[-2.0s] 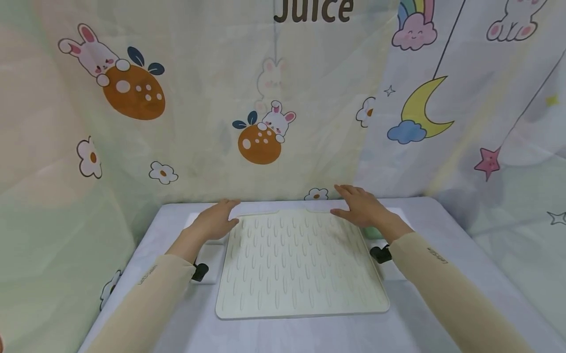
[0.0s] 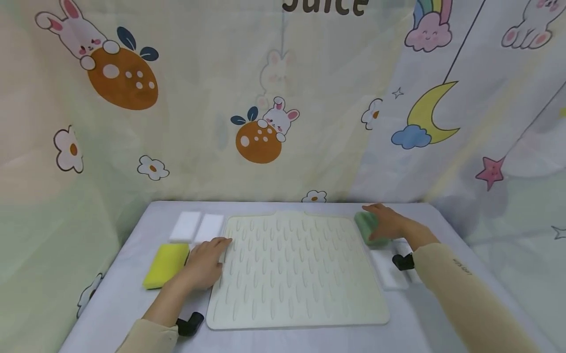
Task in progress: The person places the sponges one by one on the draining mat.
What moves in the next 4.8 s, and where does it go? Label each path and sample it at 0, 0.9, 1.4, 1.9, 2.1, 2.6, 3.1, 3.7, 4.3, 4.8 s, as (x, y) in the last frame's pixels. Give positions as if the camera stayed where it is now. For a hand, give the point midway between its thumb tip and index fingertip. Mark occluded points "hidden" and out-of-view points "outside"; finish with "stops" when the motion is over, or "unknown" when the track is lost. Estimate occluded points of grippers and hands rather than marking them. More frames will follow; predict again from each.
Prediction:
green sponge: (371, 229) (367, 228) (366, 228) (368, 228) (369, 228) (366, 226) (356, 227) (343, 230) (336, 231) (334, 231)
right hand: (368, 224) (365, 229) (363, 229) (365, 228) (366, 227) (363, 225) (352, 227) (338, 229) (331, 230) (329, 231)

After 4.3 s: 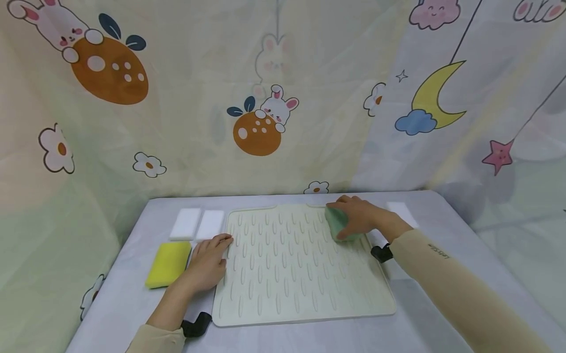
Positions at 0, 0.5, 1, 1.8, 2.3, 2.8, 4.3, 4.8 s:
right hand: (335, 222) (332, 223) (331, 223) (332, 223) (339, 222) (357, 226) (386, 263) (384, 264)

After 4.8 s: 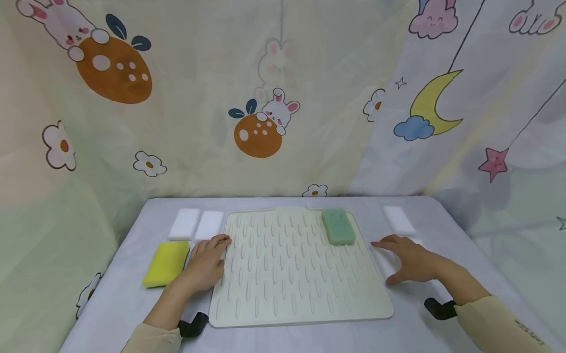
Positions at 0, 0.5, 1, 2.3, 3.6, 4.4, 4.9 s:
white sponge: (387, 262) (387, 260) (385, 258) (362, 265) (350, 265) stops
right hand: (382, 267) (381, 266) (379, 262) (355, 266) (342, 267) stops

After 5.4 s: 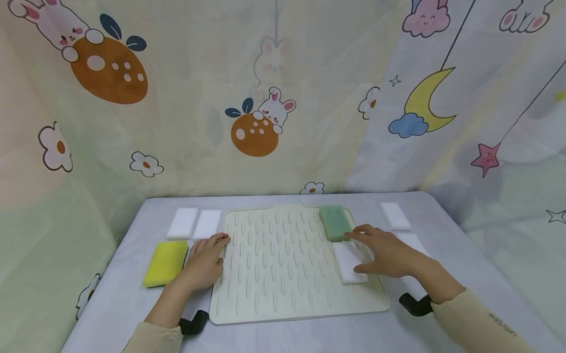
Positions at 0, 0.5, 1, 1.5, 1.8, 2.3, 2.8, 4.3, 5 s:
white sponge: (413, 244) (413, 244) (413, 244) (413, 244) (407, 245) (405, 244) (404, 243) (400, 241) (375, 232)
right hand: (353, 254) (373, 244) (390, 244) (402, 248) (406, 250) (405, 252) (404, 252) (390, 244) (366, 234)

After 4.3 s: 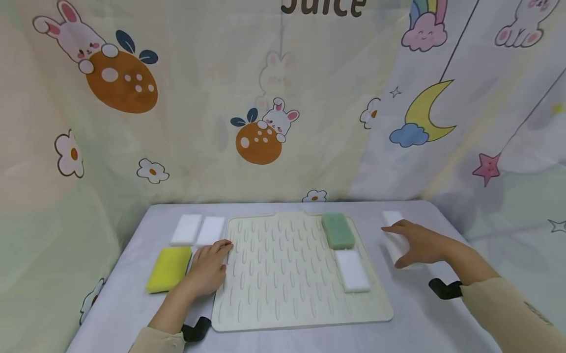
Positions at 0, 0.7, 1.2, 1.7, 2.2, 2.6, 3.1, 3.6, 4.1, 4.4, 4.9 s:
white sponge: (398, 247) (373, 238) (359, 233) (347, 231) (333, 228) (323, 227) (315, 228) stops
right hand: (391, 251) (367, 240) (352, 233) (338, 228) (324, 226) (314, 224) (306, 225) (305, 227) stops

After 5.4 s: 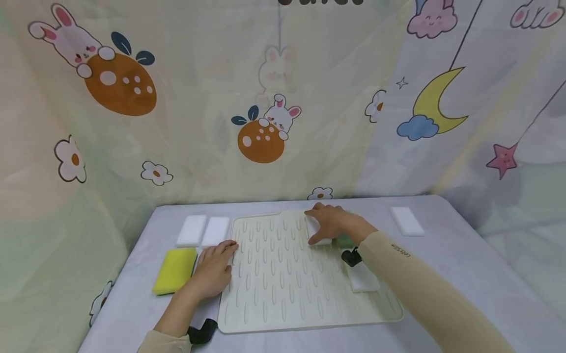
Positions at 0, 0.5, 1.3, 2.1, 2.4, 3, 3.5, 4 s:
right hand: (308, 228) (312, 223) (336, 219) (362, 220) (375, 221) (397, 220) (402, 221) (401, 221)

